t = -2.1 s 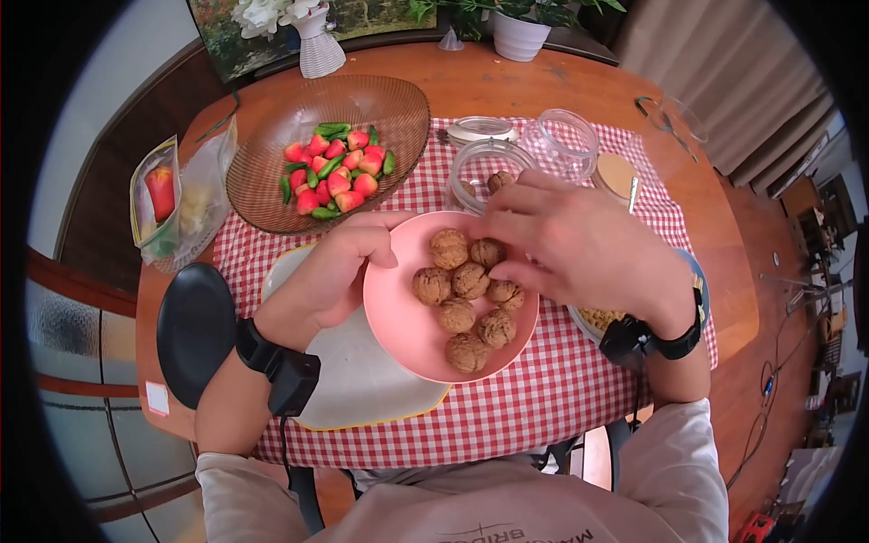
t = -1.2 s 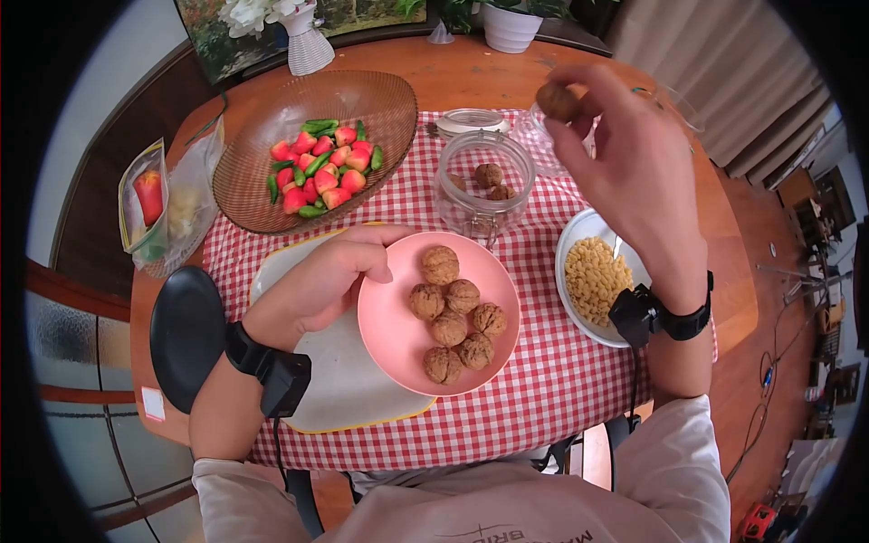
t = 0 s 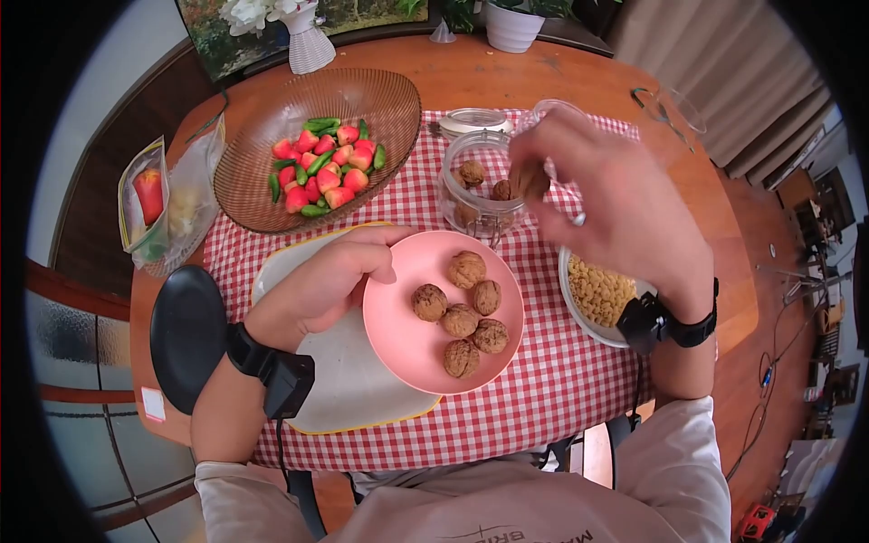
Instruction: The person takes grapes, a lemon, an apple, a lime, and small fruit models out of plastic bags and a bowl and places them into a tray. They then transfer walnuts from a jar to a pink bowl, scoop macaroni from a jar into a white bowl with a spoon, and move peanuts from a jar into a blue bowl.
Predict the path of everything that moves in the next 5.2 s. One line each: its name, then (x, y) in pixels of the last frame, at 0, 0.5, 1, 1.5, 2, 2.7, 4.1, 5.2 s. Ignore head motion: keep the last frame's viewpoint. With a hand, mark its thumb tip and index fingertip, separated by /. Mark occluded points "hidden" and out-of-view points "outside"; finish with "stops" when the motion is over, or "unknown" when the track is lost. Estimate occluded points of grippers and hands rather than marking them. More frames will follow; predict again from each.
walnut: (466, 269) (466, 269) (472, 273) (472, 261) (577, 75) hidden hidden hidden
walnut: (429, 301) (429, 301) (429, 301) (429, 301) (429, 301) (478, 274) hidden hidden
walnut: (460, 320) (460, 320) (460, 320) (460, 320) (460, 320) (460, 320) (460, 320) (535, 164)
right hand: (540, 207)/(527, 168) (578, 103)/(584, 83) (509, 274)/(478, 257) (488, 278)/(490, 249) (592, 105)/(602, 23) (510, 293)/(475, 275) (569, 170)/(544, 140) (577, 117)/(585, 72)

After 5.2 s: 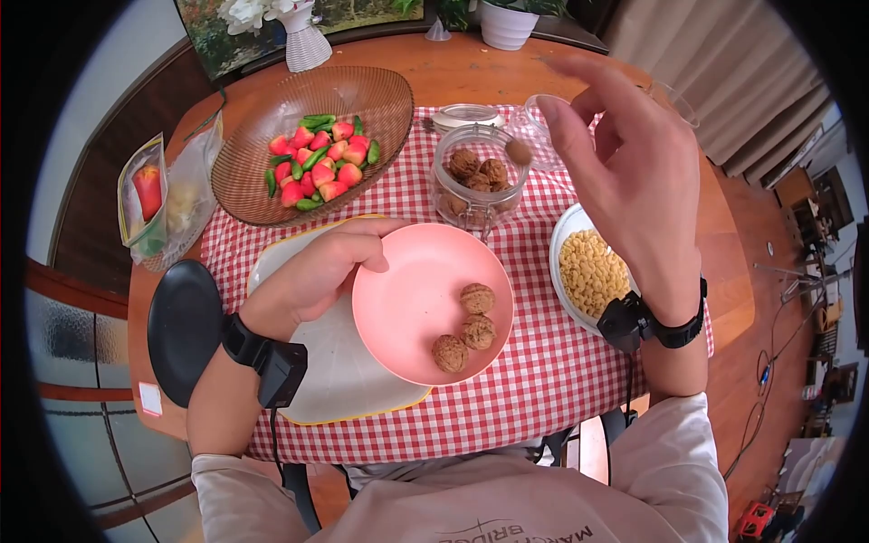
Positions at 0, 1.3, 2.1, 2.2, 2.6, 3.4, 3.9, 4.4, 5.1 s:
pink plate: (433, 304) (424, 298) (434, 291) (433, 291) (436, 291) (436, 293) (437, 292) (436, 293) (453, 282)
walnut: (477, 331) (477, 331) (469, 320) (471, 319) (548, 99) hidden hidden hidden hidden
walnut: (449, 353) (449, 353) (449, 353) (449, 353) (449, 353) (436, 326) (487, 164) hidden hidden
left hand: (385, 266)/(427, 243) (370, 274)/(422, 240) (384, 261)/(434, 231) (385, 262)/(434, 232) (386, 263)/(439, 230) (384, 261)/(427, 231) (391, 264)/(441, 231) (390, 264)/(436, 234) (416, 242)/(443, 232)
right hand: (562, 107)/(569, 63) (524, 174)/(498, 130) (485, 327)/(467, 305) (487, 329)/(464, 308) (542, 147)/(560, 70) (464, 327)/(432, 307) (499, 191)/(469, 142) (529, 151)/(509, 101) (508, 234)/(509, 205)

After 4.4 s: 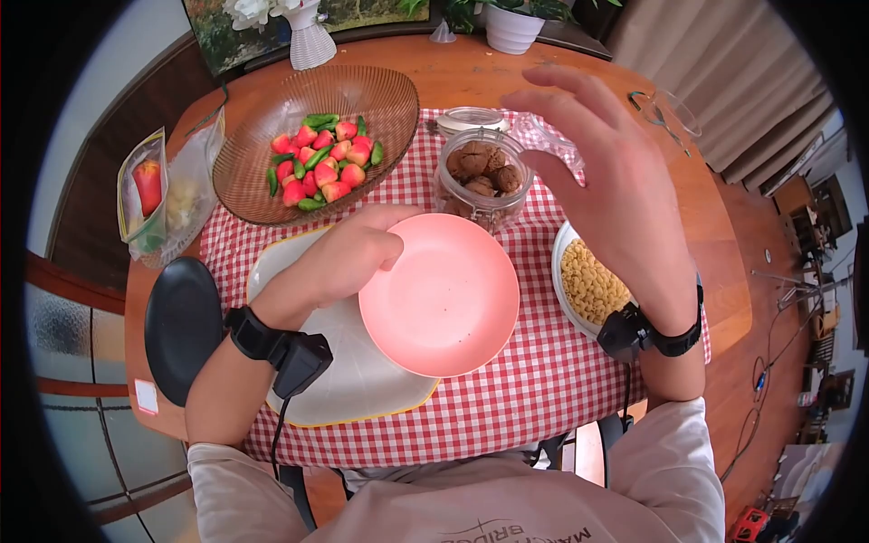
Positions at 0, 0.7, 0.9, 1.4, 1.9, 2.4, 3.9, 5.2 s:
pink plate: (439, 296) (459, 275) (506, 287) (528, 305) (502, 290) (499, 326) stops
left hand: (393, 266)/(440, 236) (420, 244)/(447, 234) (436, 239)/(448, 250) (443, 281)/(418, 274) (425, 280)/(399, 275) (420, 273)/(403, 269) (507, 211)/(482, 134) (493, 191)/(452, 108)
right hand: (536, 156)/(519, 105) (513, 239)/(515, 209) (526, 236)/(522, 216) (538, 240)/(531, 230) (530, 248)/(517, 231) (507, 270)/(500, 263) (442, 116)/(462, 107) (453, 125)/(458, 125)

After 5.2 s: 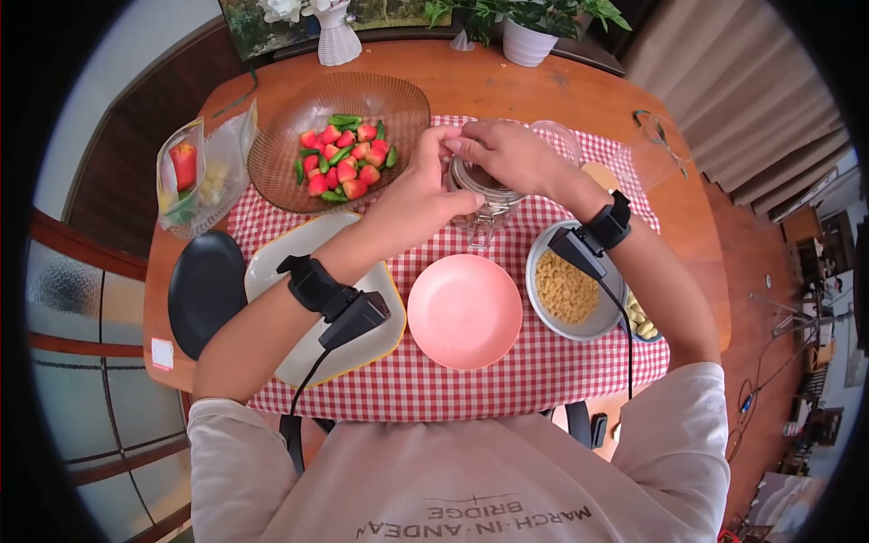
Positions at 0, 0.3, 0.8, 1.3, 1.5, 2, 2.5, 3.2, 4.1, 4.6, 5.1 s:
glass jar with clip-top lid: (485, 186) (483, 183) (481, 184) (477, 187) (476, 187) (477, 188) (477, 188) (475, 189) (474, 187) (475, 189) (469, 176)
left hand: (480, 204)/(455, 130) (489, 204)/(443, 130) (477, 201)/(475, 200) (487, 207)/(491, 219) (480, 205)/(484, 217) (484, 202)/(482, 224) (495, 232)/(473, 242) (487, 263)/(469, 254) (462, 248)/(436, 228) (455, 287)/(445, 271) (485, 269)/(473, 253)
right hand: (455, 144)/(461, 141) (458, 143)/(467, 145) (450, 140)/(473, 150) (440, 154)/(463, 158) (441, 149)/(467, 154) (444, 148)/(468, 152) (443, 148)/(465, 152) (444, 152)/(461, 151) (432, 153)/(459, 149) (436, 149)/(459, 145) (454, 122)/(467, 125)

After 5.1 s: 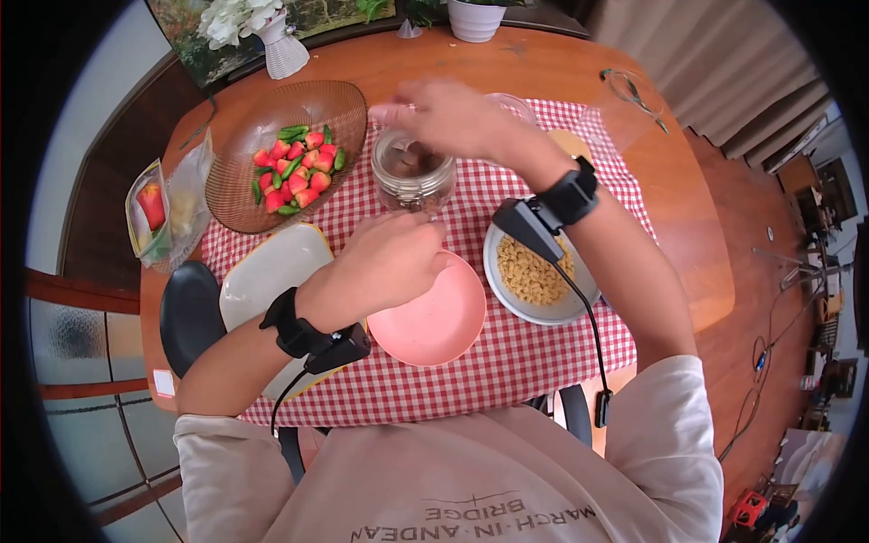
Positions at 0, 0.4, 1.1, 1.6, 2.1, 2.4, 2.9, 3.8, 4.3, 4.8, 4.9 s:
round clear jar: (508, 119) (508, 119) (519, 147) (525, 162) stops
metal spoon: (563, 164) (563, 164) (564, 190) (584, 192) (595, 198) (591, 194) (595, 192) (601, 155) (608, 188) (593, 197) (593, 199)
left hand: (440, 262)/(426, 247) (519, 210)/(494, 183) (516, 150)/(506, 155) (519, 223)/(511, 241) (500, 241)/(489, 243) (503, 242)/(495, 243) (509, 225)/(486, 239) (505, 224)/(504, 221) (502, 230)/(500, 225) stops
right hand: (377, 117)/(401, 115) (575, 126)/(585, 120) (560, 158)/(557, 138) (602, 141)/(592, 160) (610, 163)/(599, 162) (591, 177)/(581, 196) (620, 150)/(600, 182) (672, 142)/(637, 148) (660, 153)/(631, 175) (634, 145)/(615, 174) (637, 144)/(616, 171)

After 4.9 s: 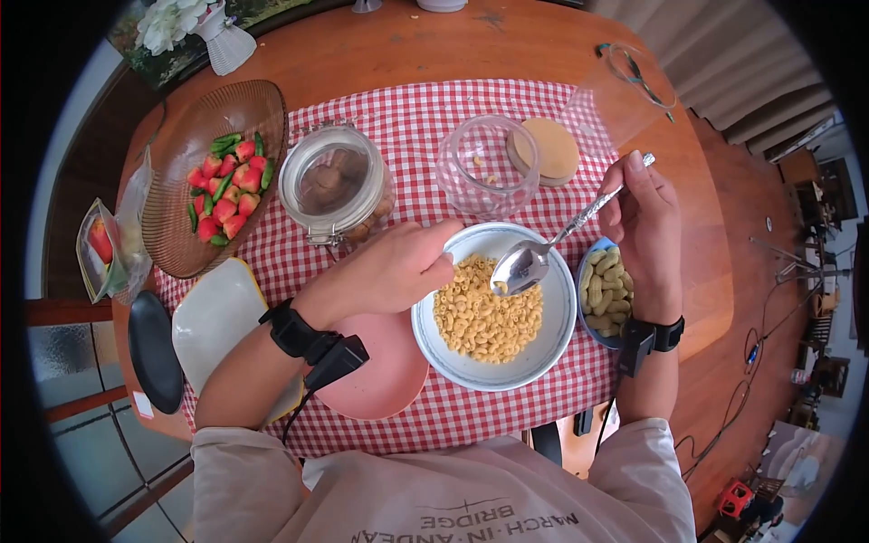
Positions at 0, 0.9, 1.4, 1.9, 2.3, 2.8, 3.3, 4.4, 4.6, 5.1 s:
metal spoon: (572, 228) (560, 224) (573, 193) (574, 214) (562, 232) (579, 186) (577, 224) (567, 236) (576, 239) (575, 243)
right hand: (640, 152)/(609, 187) (617, 165)/(587, 202) (659, 152)/(627, 170) (661, 166)/(618, 190) (622, 160)/(591, 197) (668, 153)/(634, 167) (679, 167)/(639, 190) (631, 176)/(610, 207) (644, 185)/(622, 213) (647, 177)/(621, 209)

